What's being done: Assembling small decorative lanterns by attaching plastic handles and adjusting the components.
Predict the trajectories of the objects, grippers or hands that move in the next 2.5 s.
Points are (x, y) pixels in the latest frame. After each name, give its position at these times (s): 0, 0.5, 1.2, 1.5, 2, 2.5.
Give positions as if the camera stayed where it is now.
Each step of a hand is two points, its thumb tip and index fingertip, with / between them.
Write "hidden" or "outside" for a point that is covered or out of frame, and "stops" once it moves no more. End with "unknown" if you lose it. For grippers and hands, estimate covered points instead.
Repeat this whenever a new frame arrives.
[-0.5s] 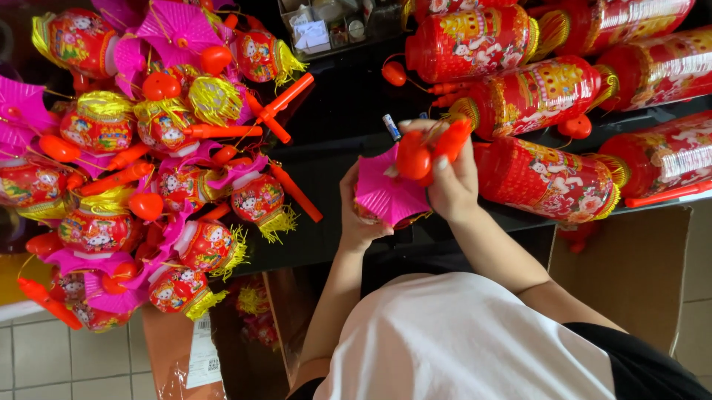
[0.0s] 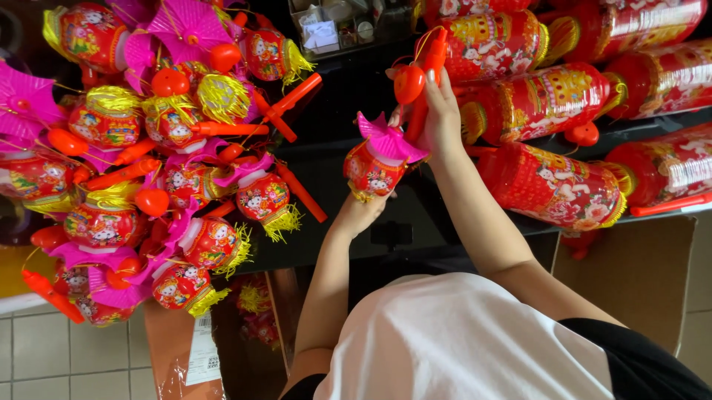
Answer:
small red lantern with pink canopy and handle: (376, 167) (377, 164) (391, 180) (397, 177) (389, 175) (398, 178)
left hand: (391, 190)/(392, 195) (345, 195)/(320, 169) (413, 213)/(396, 175) (410, 213)/(409, 213) (371, 223)/(373, 218) (392, 230)/(409, 219)
right hand: (425, 76)/(417, 69) (393, 70)/(377, 71) (391, 89)/(373, 90) (398, 83)/(379, 83) stops

